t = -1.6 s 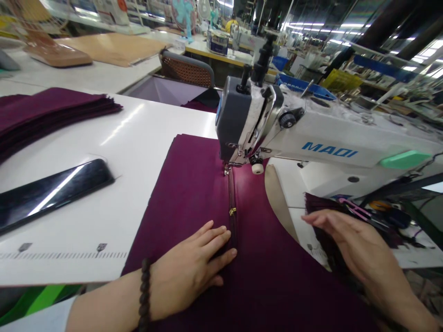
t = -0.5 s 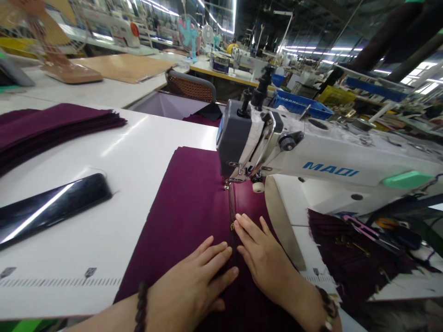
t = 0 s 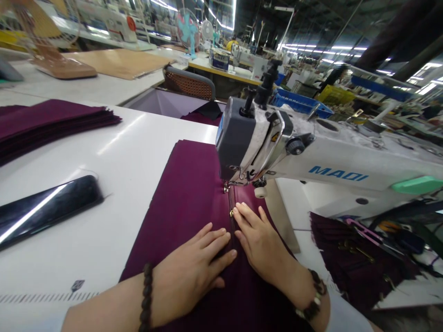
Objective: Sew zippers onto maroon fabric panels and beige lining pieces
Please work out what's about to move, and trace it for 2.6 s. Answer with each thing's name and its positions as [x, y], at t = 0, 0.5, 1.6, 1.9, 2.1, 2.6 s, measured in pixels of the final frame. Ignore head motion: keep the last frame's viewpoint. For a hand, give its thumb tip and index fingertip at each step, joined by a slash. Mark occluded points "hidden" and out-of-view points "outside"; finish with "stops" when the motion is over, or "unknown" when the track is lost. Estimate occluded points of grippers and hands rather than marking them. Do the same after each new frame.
maroon fabric panel with zipper: [221, 229] [215, 215] [208, 198] [209, 195] stops
left hand: [229, 282]/[238, 255] [225, 246]/[234, 230] [221, 221]/[230, 212] [220, 237]/[226, 207] [220, 238]/[227, 209] [221, 235]/[229, 213]
right hand: [241, 230]/[231, 211] [237, 208]/[230, 192] [238, 198]/[232, 202] [233, 198]/[231, 202] [231, 196]/[232, 196] [237, 193]/[234, 198]

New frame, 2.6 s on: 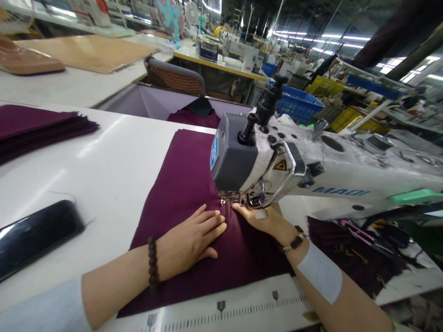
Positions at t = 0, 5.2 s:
maroon fabric panel with zipper: [206, 207] [249, 228]
left hand: [221, 254]/[228, 228] [221, 222]/[223, 220]

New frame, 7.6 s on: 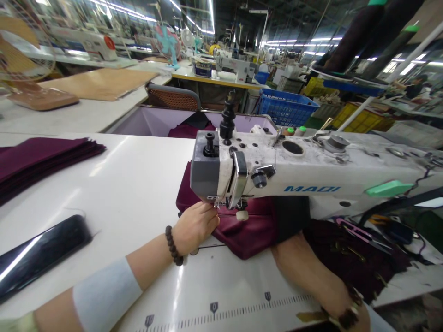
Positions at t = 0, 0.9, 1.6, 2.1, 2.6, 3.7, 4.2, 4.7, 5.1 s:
maroon fabric panel with zipper: [239, 226] [221, 233] [220, 233] [223, 234] [221, 233] [219, 230] stops
left hand: [223, 217]/[218, 225] [218, 243]/[217, 219] [218, 249]/[216, 217] [218, 248]/[216, 214] [219, 245]/[216, 214] stops

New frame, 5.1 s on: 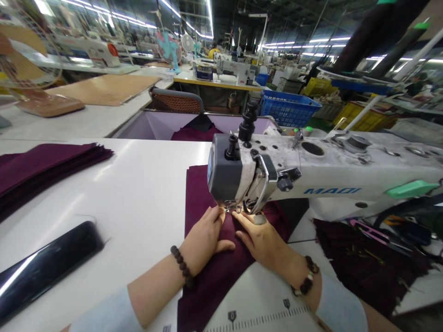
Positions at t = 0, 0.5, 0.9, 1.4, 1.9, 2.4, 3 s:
maroon fabric panel with zipper: [228, 233] [230, 233] [228, 231] [228, 228] [248, 242] [239, 251] [237, 251]
left hand: [234, 249]/[230, 218] [233, 247]/[230, 215] [232, 244]/[228, 212] [233, 240]/[227, 211] [210, 217]/[217, 208] [229, 246]/[229, 224] [227, 238]/[234, 223]

